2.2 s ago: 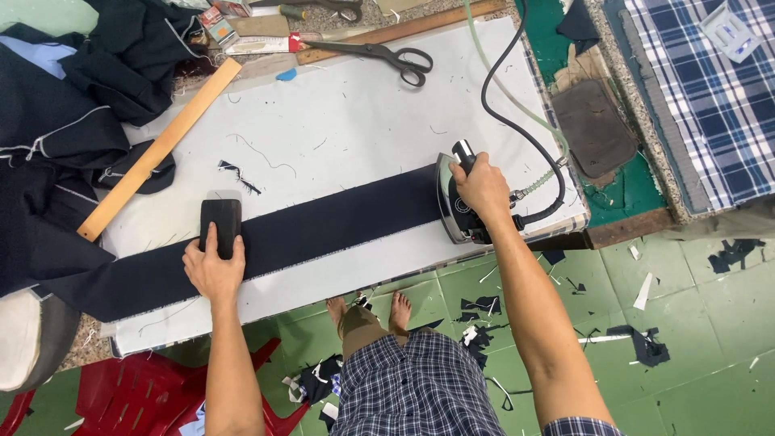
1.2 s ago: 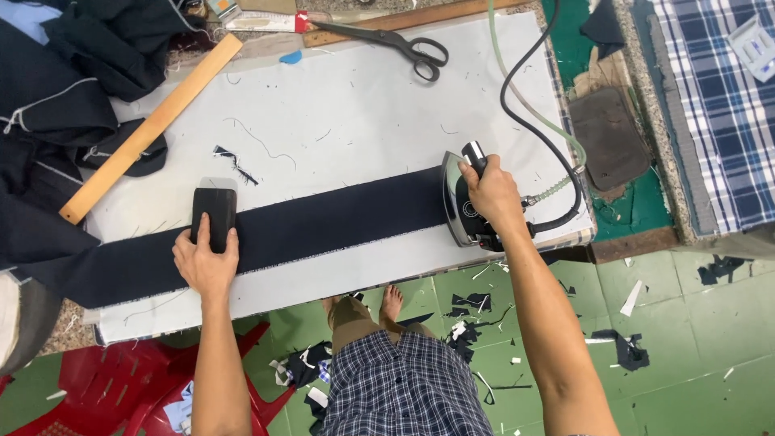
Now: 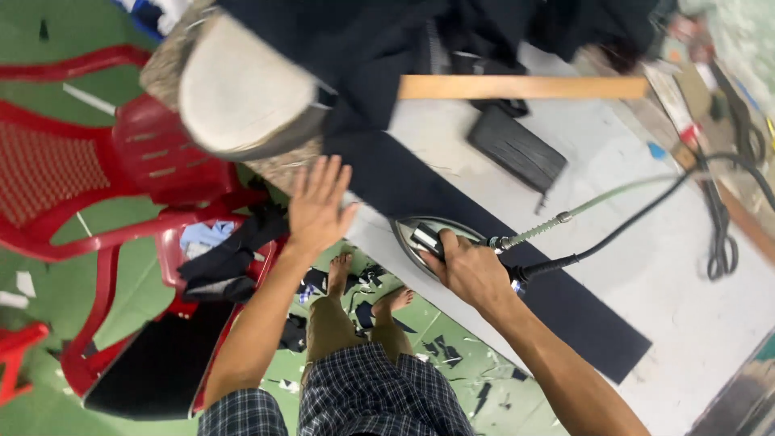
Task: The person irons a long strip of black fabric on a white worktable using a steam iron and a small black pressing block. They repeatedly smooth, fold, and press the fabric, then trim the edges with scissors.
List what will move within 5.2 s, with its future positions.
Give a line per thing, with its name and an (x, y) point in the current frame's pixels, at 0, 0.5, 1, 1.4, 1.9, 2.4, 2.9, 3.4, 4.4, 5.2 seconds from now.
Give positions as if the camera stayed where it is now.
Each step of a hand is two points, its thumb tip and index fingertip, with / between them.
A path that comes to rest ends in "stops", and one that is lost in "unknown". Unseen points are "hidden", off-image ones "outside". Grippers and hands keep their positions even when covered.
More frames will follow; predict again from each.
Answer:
black and silver steam iron: (448, 252) (360, 211) (491, 302) (596, 374) (569, 344) (468, 270) (415, 229) (399, 203) (634, 389) (635, 399)
small black pressing block: (517, 149) (517, 149) (517, 149) (517, 149) (517, 149) (517, 149) (517, 149) (517, 149) (509, 158) (555, 310)
left hand: (357, 204)/(349, 167) (286, 226)/(261, 180) (406, 283)/(380, 255) (504, 265)/(487, 226) (472, 254)/(462, 219) (380, 216)/(361, 184) (359, 235)/(320, 206) (359, 249)/(316, 216) (536, 210)/(557, 160) (561, 337)/(595, 334)
right hand: (428, 258)/(447, 238) (343, 204)/(369, 184) (475, 298)/(496, 274) (583, 374)/(594, 356) (556, 348)/(568, 331) (458, 269)/(470, 248) (405, 228)/(419, 208) (375, 206)/(390, 188) (642, 373)/(649, 378) (656, 388)/(656, 397)

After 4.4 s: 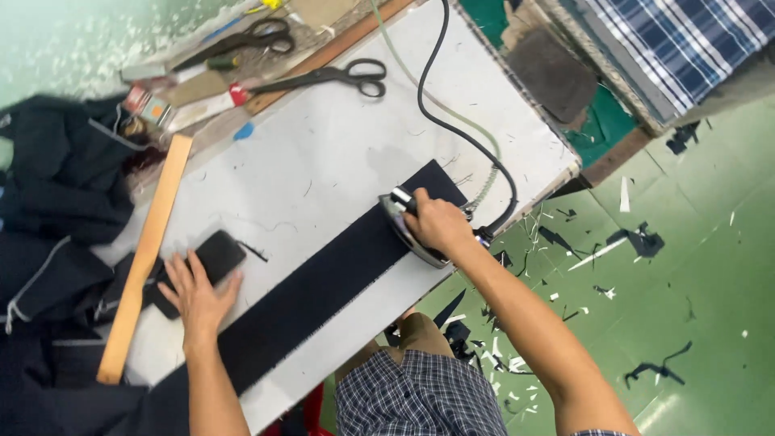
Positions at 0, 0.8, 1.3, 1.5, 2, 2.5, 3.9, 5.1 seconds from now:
black and silver steam iron: (420, 228) (438, 222) (443, 193) (443, 184) (447, 188) (446, 217) (444, 221) (447, 187)
small black pressing block: (201, 272) (365, 248) (372, 240) stops
left hand: (236, 276)/(190, 253) (374, 265)/(376, 235) (382, 252)/(384, 220) stops
right hand: (402, 220)/(417, 207) (428, 204)/(447, 197) (437, 180)/(456, 179) (438, 170)/(458, 167) (446, 164)/(464, 163) (442, 196)/(461, 197) (441, 191)/(460, 195) (443, 168)/(465, 165)

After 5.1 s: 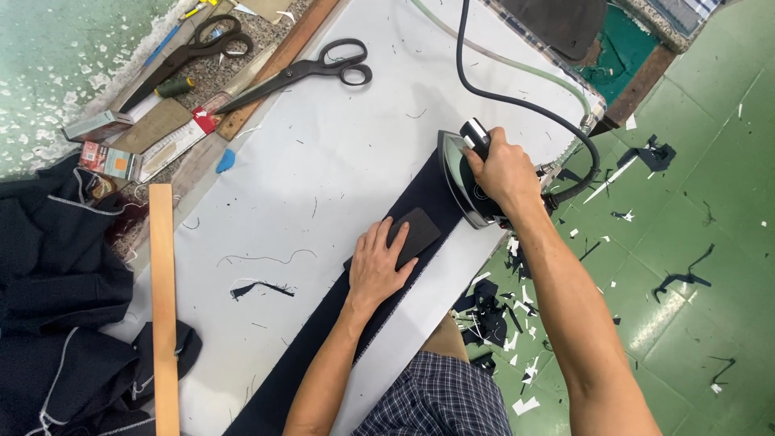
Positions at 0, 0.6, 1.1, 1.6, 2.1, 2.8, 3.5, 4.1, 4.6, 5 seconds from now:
black and silver steam iron: (475, 176) (475, 170) (478, 163) (496, 164) (483, 205) (452, 280) (453, 281) (389, 330) outside outside
small black pressing block: (397, 245) (396, 246) (395, 245) (313, 227) (249, 227) stops
left hand: (415, 260)/(407, 226) (414, 260)/(406, 225) (416, 260)/(410, 225) (345, 242)/(328, 215) (328, 382)/(294, 399) (325, 393)/(296, 409) (326, 393)/(296, 409) (321, 397)/(292, 412) outside outside
right hand: (467, 156)/(490, 145) (467, 150)/(489, 139) (469, 146)/(487, 135) (478, 165)/(482, 147) (480, 226)/(465, 208) (445, 299)/(424, 278) (445, 300)/(426, 279) (386, 360)/(374, 336) outside/(253, 427) outside/(230, 428)

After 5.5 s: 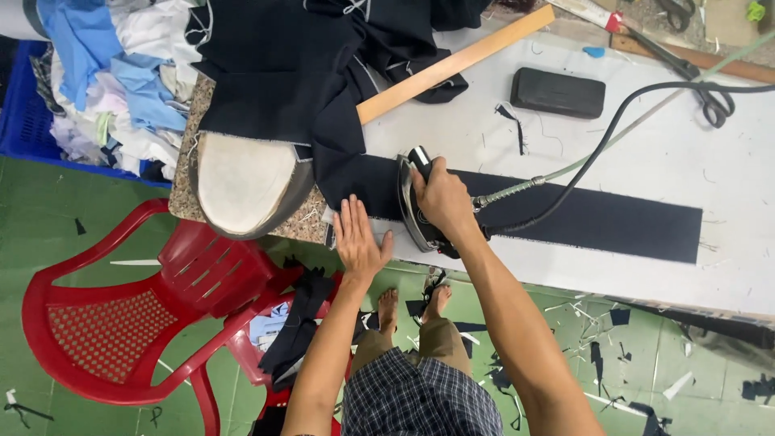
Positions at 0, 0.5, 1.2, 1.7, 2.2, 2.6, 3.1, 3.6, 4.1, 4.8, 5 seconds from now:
black and silver steam iron: (427, 203) (427, 208) (429, 198) (536, 230) (616, 239) (695, 244) (733, 237) (728, 259) (738, 238) (765, 219) (773, 223)
small black pressing block: (557, 93) (557, 93) (557, 93) (557, 93) (557, 93) (557, 93) (557, 93) (569, 99) (610, 238) (630, 238) (628, 236)
left hand: (389, 230)/(360, 200) (390, 235)/(362, 203) (391, 232)/(362, 202) (456, 197)/(427, 168) (461, 202)/(435, 175) (461, 203)/(437, 176) (544, 149)/(545, 111) (581, 120)/(599, 89) (610, 247)/(645, 230) (640, 254)/(669, 231) (637, 253)/(662, 231)
right hand: (414, 171)/(433, 177) (414, 187)/(432, 184) (412, 182)/(428, 169) (514, 222)/(524, 210) (599, 233)/(604, 219) (687, 231)/(693, 223) (742, 215)/(745, 216) (749, 234)/(744, 252) (755, 222)/(753, 241) outside outside

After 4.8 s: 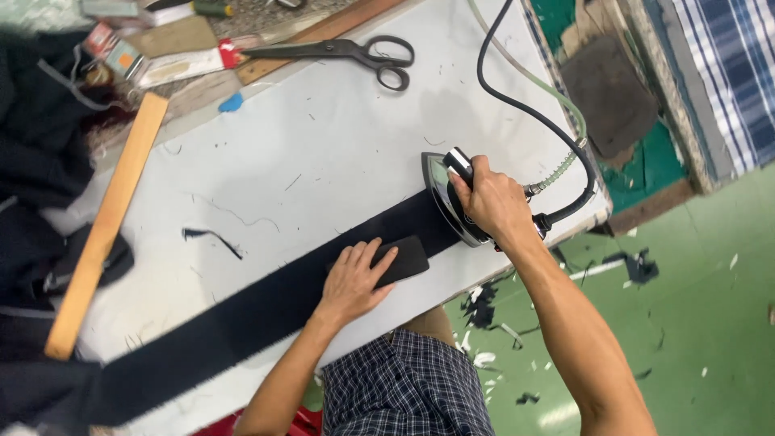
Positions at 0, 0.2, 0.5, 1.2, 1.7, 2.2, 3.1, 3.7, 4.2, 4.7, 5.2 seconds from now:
black and silver steam iron: (458, 197) (461, 202) (438, 252) (181, 422) (210, 377) (423, 247) (328, 324) (224, 391) (353, 293) (415, 258) (331, 319)
small black pressing block: (381, 266) (379, 264) (276, 316) outside outside (347, 290) (151, 379) (154, 380) (142, 383) (252, 323) (157, 391)
left hand: (392, 283)/(397, 251) (388, 285)/(390, 256) (295, 330)/(278, 310) outside outside (369, 312)/(368, 285) (163, 385)/(132, 389) (144, 405)/(132, 388) (172, 382)/(135, 388) (270, 343)/(247, 325) (175, 395)/(141, 399)
right hand: (452, 179)/(474, 178) (450, 189)/(469, 179) (429, 279)/(431, 250) outside/(153, 413) (178, 389)/(191, 362) (406, 235)/(428, 219) (315, 348)/(313, 322) (200, 419)/(191, 386) (320, 296)/(343, 275) (393, 249)/(412, 231) (313, 340)/(315, 312)

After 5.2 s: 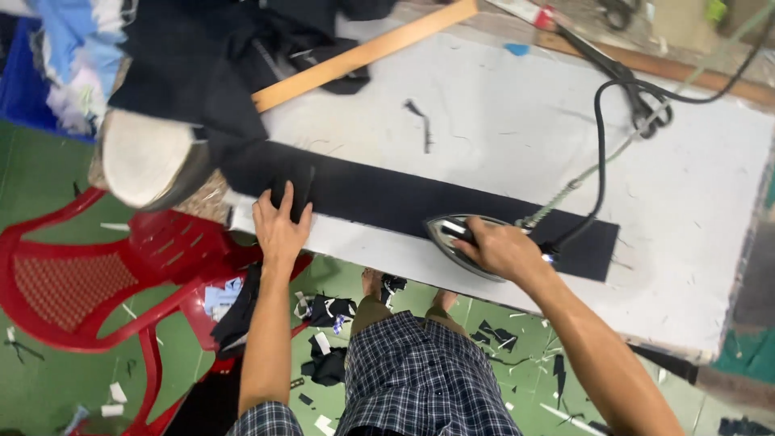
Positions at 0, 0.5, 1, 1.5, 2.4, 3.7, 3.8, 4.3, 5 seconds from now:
black and silver steam iron: (477, 246) (362, 211) (543, 243) (710, 219) (722, 212) stops
small black pressing block: (291, 191) (269, 181) (304, 189) (593, 262) (466, 119) stops
large black tailor's scissors: (618, 71) (618, 71) (618, 71) (618, 71) (600, 69) (523, 356) (525, 333) (523, 327) (519, 324)
left hand: (308, 204)/(292, 184) (268, 194)/(264, 179) (325, 207)/(311, 186) (589, 281)/(613, 262) (445, 214)/(426, 193) (494, 266)/(498, 237) (508, 256)/(514, 238) (517, 251)/(521, 251) (517, 253)/(521, 253)
right hand: (459, 247)/(470, 231) (331, 203)/(352, 191) (547, 222)/(563, 226) (736, 187)/(757, 193) (609, 121)/(626, 84) (520, 395)/(497, 384) (532, 368)/(498, 358) (519, 359)/(496, 354) (509, 353)/(493, 353)

